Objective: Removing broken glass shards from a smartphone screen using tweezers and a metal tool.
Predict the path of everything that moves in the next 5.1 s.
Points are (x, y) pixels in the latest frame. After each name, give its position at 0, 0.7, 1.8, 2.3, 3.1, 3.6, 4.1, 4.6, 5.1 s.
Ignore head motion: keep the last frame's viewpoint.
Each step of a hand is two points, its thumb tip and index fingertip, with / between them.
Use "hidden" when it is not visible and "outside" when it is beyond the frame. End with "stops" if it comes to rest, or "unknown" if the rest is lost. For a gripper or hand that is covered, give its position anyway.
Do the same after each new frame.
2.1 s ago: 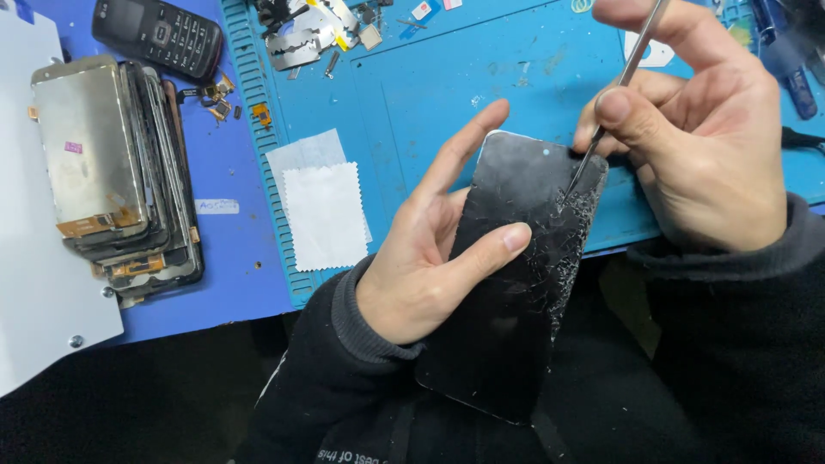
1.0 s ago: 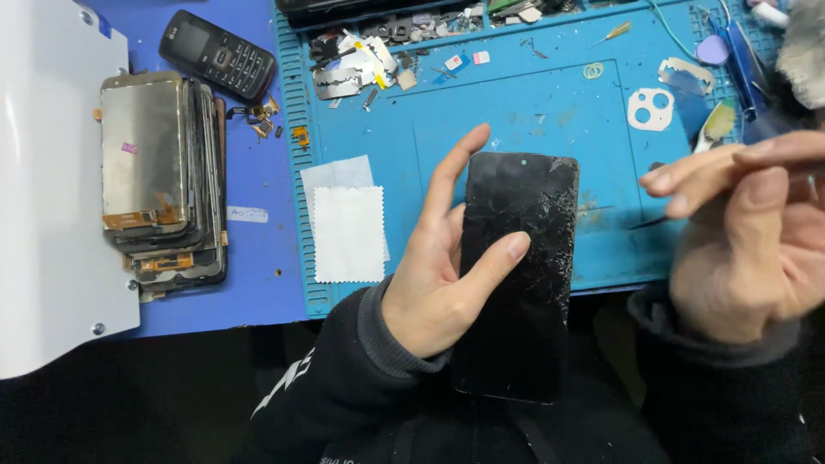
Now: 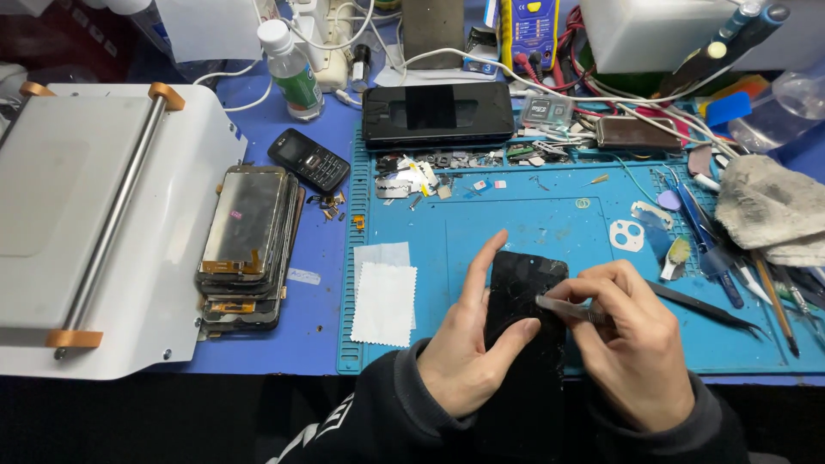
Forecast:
cracked black smartphone screen: (526, 351) (510, 308) (509, 314) (513, 319) (490, 320) (509, 347) (511, 346) (509, 343) (505, 332)
metal scalpel: (571, 309) (601, 267) (599, 295) (698, 286) (673, 283) (647, 285) (644, 293) (639, 300) (628, 298)
left hand: (532, 325)/(501, 232) (498, 276)/(451, 200) (495, 280)/(451, 208) (502, 293)/(462, 219) (487, 304)/(469, 245) (507, 335)/(484, 264) (509, 333)/(487, 265) stops
right hand: (570, 310)/(563, 290) (591, 280)/(598, 265) (583, 306)/(600, 276) (691, 268)/(674, 261) (674, 287)/(670, 282) (639, 279)/(652, 270) (636, 288)/(652, 292) (631, 291)/(649, 296) (619, 289)/(631, 288)

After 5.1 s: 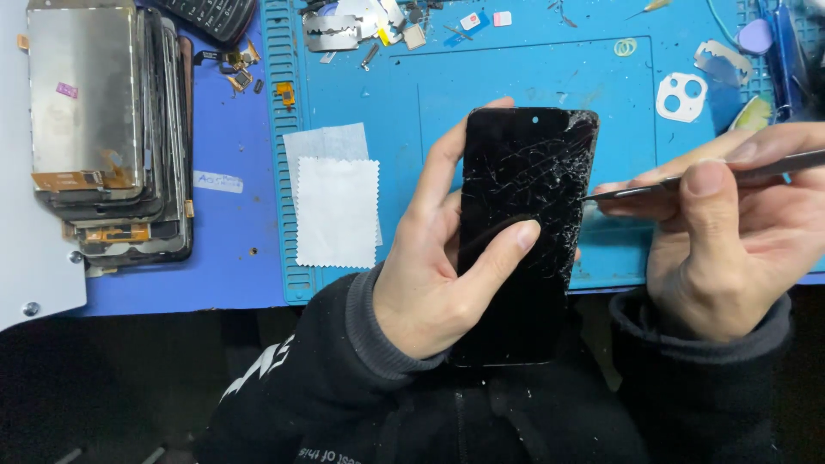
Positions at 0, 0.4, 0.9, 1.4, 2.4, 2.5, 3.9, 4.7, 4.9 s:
cracked black smartphone screen: (521, 236) (515, 238) (509, 254) (504, 258) (508, 243) (509, 242) (526, 237) (527, 225) (527, 227)
metal scalpel: (715, 179) (714, 177) (706, 167) (709, 190) (735, 176) (741, 175) (724, 289) (733, 263) (757, 264)
left hand: (532, 232)/(495, 116) (529, 230)/(499, 109) (521, 226)/(491, 100) (511, 216)/(473, 98) (512, 205)/(461, 73) (512, 204)/(458, 68) (530, 191)/(472, 37) (537, 182)/(477, 11) (534, 184)/(476, 14)
right hand: (709, 166)/(723, 163) (695, 164)/(728, 159) (673, 156)/(697, 157) (683, 184)/(703, 179) (659, 149)/(705, 153) (652, 151)/(696, 147) (673, 237)/(698, 126) (693, 211)/(769, 58) (713, 214)/(771, 65)

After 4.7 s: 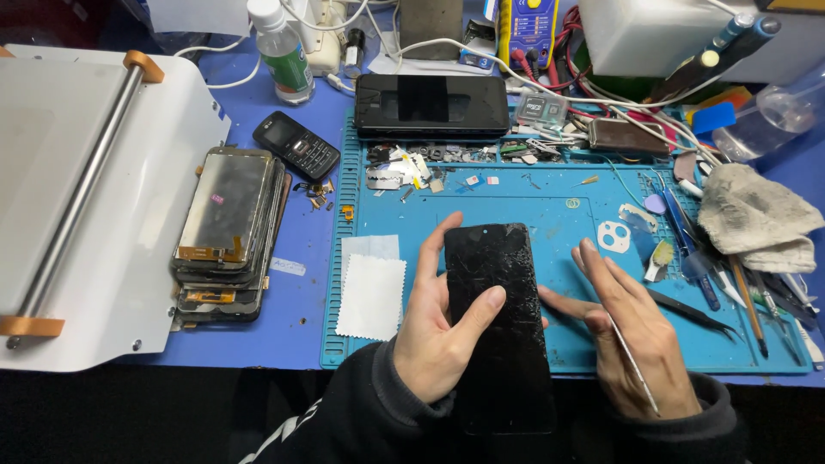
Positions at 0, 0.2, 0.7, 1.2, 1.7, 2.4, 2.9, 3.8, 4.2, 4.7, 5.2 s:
cracked black smartphone screen: (499, 326) (499, 328) (500, 336) (501, 337) (502, 346) (490, 353) (487, 347) (483, 338) stops
metal scalpel: (624, 344) (637, 344) (637, 344) (676, 343) (670, 310) (618, 308) (609, 312) (601, 305) (603, 308) (593, 318) (603, 315)
left hand: (499, 294)/(460, 215) (497, 295)/(460, 217) (500, 302)/(461, 224) (502, 306)/(466, 227) (502, 321)/(465, 241) (491, 333)/(450, 255) (488, 328)/(443, 260) (493, 330)/(445, 255) (486, 318)/(440, 250) (479, 318)/(443, 252) (482, 321)/(434, 253)
right hand: (588, 310)/(598, 237) (599, 311)/(602, 241) (593, 305)/(602, 243) (616, 305)/(600, 273) (610, 284)/(635, 284) (600, 299)/(609, 296) (596, 304)/(604, 301) (580, 297)/(595, 298) (577, 295)/(597, 302) (564, 305)/(592, 309) (575, 302)/(574, 308)

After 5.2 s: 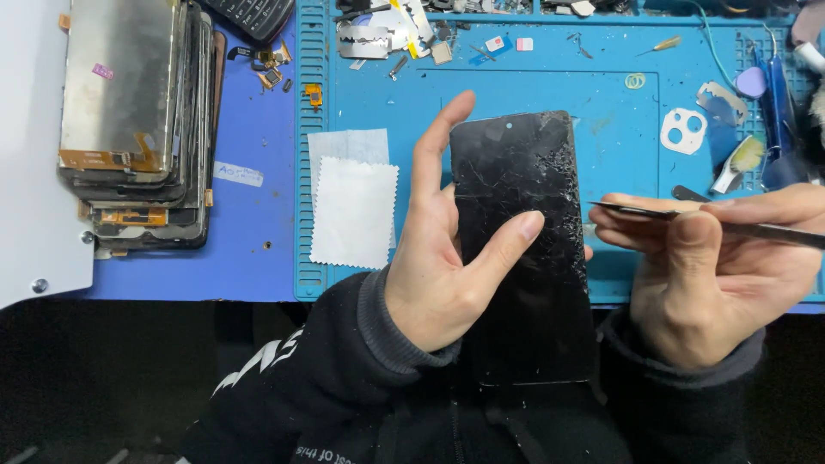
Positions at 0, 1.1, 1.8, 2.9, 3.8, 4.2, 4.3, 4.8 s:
metal scalpel: (724, 226) (643, 319) (662, 320) (671, 334) (710, 276) (613, 298) (613, 297) (710, 276)
left hand: (532, 219)/(466, 98) (535, 224)/(481, 98) (536, 226)/(476, 102) (541, 227)/(480, 102) (535, 228)/(480, 92) (538, 225)/(481, 98) (536, 224)/(478, 95) (538, 226)/(481, 90)
right hand: (692, 205)/(666, 201) (596, 271)/(635, 264) (612, 277)/(634, 258) (612, 285)/(648, 268) (639, 214)/(680, 218) (583, 242)/(593, 220) (583, 243)/(590, 220) (625, 232)/(625, 207)

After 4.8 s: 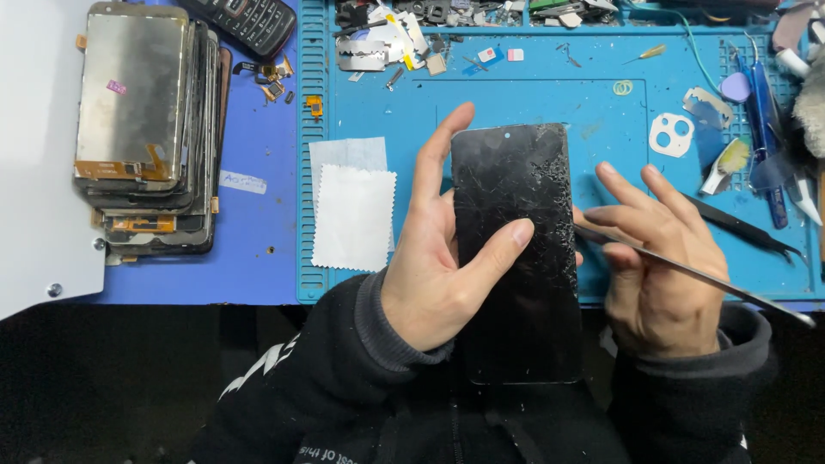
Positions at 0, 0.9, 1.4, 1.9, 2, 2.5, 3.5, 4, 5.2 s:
cracked black smartphone screen: (517, 254) (517, 254) (521, 252) (526, 247) (523, 247) (532, 248) (537, 248) (533, 253) (530, 259)
metal scalpel: (690, 272) (739, 267) (722, 223) (702, 221) (700, 220) (711, 208) (706, 209) (692, 238) (656, 298)
left hand: (524, 228)/(467, 104) (521, 226)/(465, 105) (527, 228)/(470, 109) (531, 223)/(475, 114) (532, 226)/(477, 109) (539, 233)/(494, 108) (547, 241)/(504, 125) (539, 234)/(498, 119) (536, 231)/(492, 106)
right hand: (608, 232)/(608, 210) (689, 218)/(663, 173) (724, 211)/(714, 210) (729, 226)/(691, 232) (720, 223)/(689, 228) (720, 195)/(704, 218) (706, 195)/(689, 217) (685, 237)/(678, 223) (622, 277)/(643, 255)

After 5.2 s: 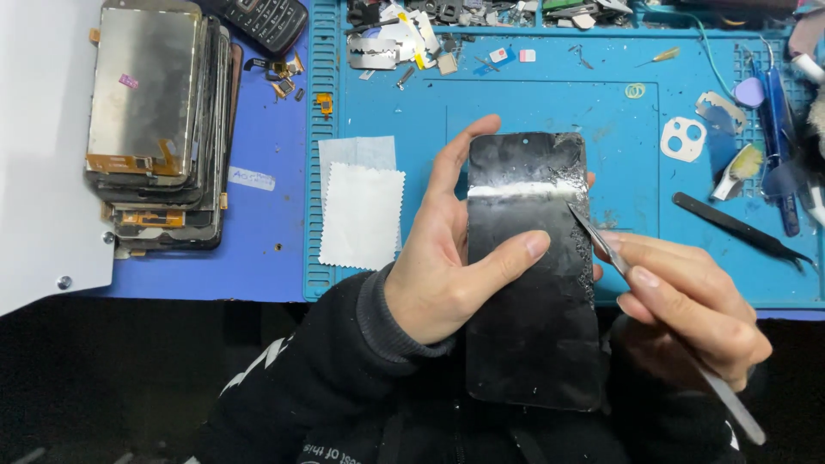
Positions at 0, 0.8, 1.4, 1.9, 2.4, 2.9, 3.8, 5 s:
cracked black smartphone screen: (531, 268) (543, 263) (555, 260) (549, 257) (551, 249) (549, 261) (543, 257) (545, 264)
metal scalpel: (657, 311) (682, 277) (603, 270) (659, 264) (630, 264) outside (757, 237) (647, 235)
left hand: (538, 241)/(496, 115) (559, 247)/(520, 96) (566, 261)/(544, 111) (562, 236)/(507, 82) (561, 225)/(494, 74) (561, 235)/(504, 87) (555, 239)/(496, 98) (561, 234)/(511, 95)
right hand: (623, 288)/(645, 267) (640, 224)/(655, 195) (619, 229)/(626, 211) (645, 217)/(665, 205) (650, 245)/(637, 217) outside/(785, 298) (723, 211)/(730, 217) (640, 231)/(650, 208)

